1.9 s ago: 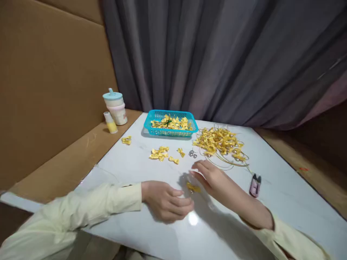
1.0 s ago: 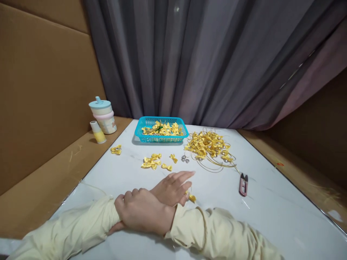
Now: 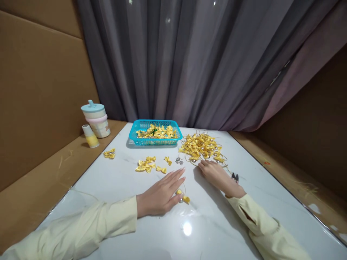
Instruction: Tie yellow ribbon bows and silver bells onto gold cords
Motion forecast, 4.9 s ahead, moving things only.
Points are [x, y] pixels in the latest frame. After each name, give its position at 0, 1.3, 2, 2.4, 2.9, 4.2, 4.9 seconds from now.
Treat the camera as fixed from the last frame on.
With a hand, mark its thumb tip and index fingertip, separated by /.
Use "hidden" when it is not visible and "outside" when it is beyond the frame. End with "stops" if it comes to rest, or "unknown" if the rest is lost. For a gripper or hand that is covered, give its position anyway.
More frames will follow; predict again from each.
thin gold cord: hidden [180, 183] [179, 179] [181, 186] [181, 184] [184, 192] [183, 193]
left hand: [181, 196]/[187, 180] [181, 179]/[180, 183] [172, 169]/[171, 173] [176, 178]/[174, 184] [177, 181]/[177, 188] [180, 192]/[177, 204] [181, 196]/[174, 208]
right hand: [203, 169]/[201, 171] [181, 186]/[179, 176] [186, 179]/[184, 179] [187, 181]/[186, 181] [184, 185]/[182, 178] [191, 190]/[186, 184] [190, 191]/[185, 187]

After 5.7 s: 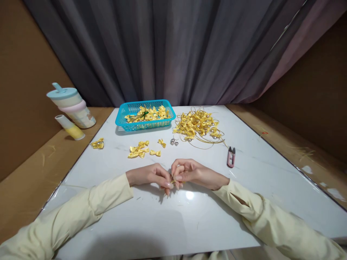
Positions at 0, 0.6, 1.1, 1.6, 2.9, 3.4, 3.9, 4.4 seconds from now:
left hand: [173, 186]/[169, 193] [172, 188]/[169, 194] [173, 178]/[173, 192] [173, 181]/[171, 189] [174, 184]/[172, 194] stops
right hand: [176, 179]/[174, 175] [174, 183]/[171, 179] [174, 181]/[174, 178] [176, 177]/[173, 175] [177, 184]/[175, 189] stops

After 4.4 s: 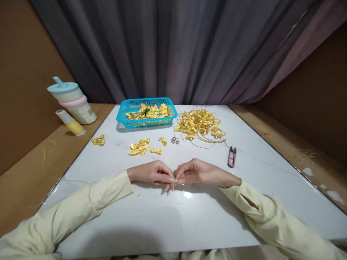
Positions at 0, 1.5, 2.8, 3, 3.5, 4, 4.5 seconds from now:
left hand: [176, 182]/[174, 192] [176, 186]/[172, 187] [176, 184]/[172, 186] stops

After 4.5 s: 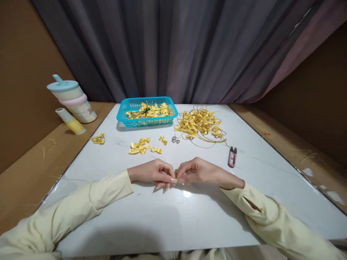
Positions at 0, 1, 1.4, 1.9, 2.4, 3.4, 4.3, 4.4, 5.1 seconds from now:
yellow ribbon bow with silver bell: hidden [181, 177] [185, 180] [195, 163] [196, 159] [192, 158] stops
thin gold cord: [176, 181] [207, 167] [203, 195] [189, 180] [191, 178] [189, 176] stops
left hand: [176, 182]/[172, 184] [183, 160]/[173, 163] [186, 169]/[175, 178] [191, 158]/[186, 167] [188, 156]/[187, 163] [190, 162]/[186, 164] [190, 163]/[190, 161] [190, 164]/[190, 160] [184, 160]/[185, 162]
right hand: [179, 181]/[177, 183] [224, 174]/[216, 175] [209, 191]/[208, 198] [200, 167]/[197, 171] [201, 161]/[196, 165] [195, 159]/[195, 165] [195, 158]/[195, 164] [196, 158]/[195, 164] [199, 154]/[195, 156]

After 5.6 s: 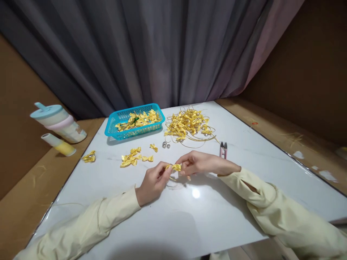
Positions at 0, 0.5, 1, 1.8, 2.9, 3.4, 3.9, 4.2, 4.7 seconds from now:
yellow ribbon bow with silver bell: [173, 168] [174, 168] [167, 161] [150, 142] [156, 148] stops
thin gold cord: [175, 181] [175, 166] [165, 152] [162, 160] stops
left hand: [170, 169]/[172, 172] [170, 169]/[171, 175] [167, 159]/[166, 167] [147, 143]/[149, 149] [153, 149]/[155, 157] stops
right hand: [180, 175]/[176, 174] [179, 147]/[178, 150] [163, 124]/[161, 121] [161, 168]/[162, 176] [166, 161]/[173, 177] stops

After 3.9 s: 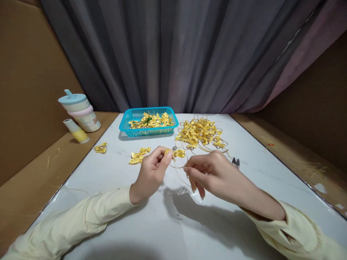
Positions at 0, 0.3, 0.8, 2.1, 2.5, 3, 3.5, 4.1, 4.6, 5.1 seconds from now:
right hand: [187, 171]/[193, 188] [187, 172]/[194, 187] [186, 170]/[192, 187] [187, 166]/[187, 178] [188, 165]/[187, 177] [189, 164]/[187, 176] [189, 163]/[186, 174] [190, 165]/[189, 177] [189, 166]/[188, 179] [186, 167]/[190, 184]

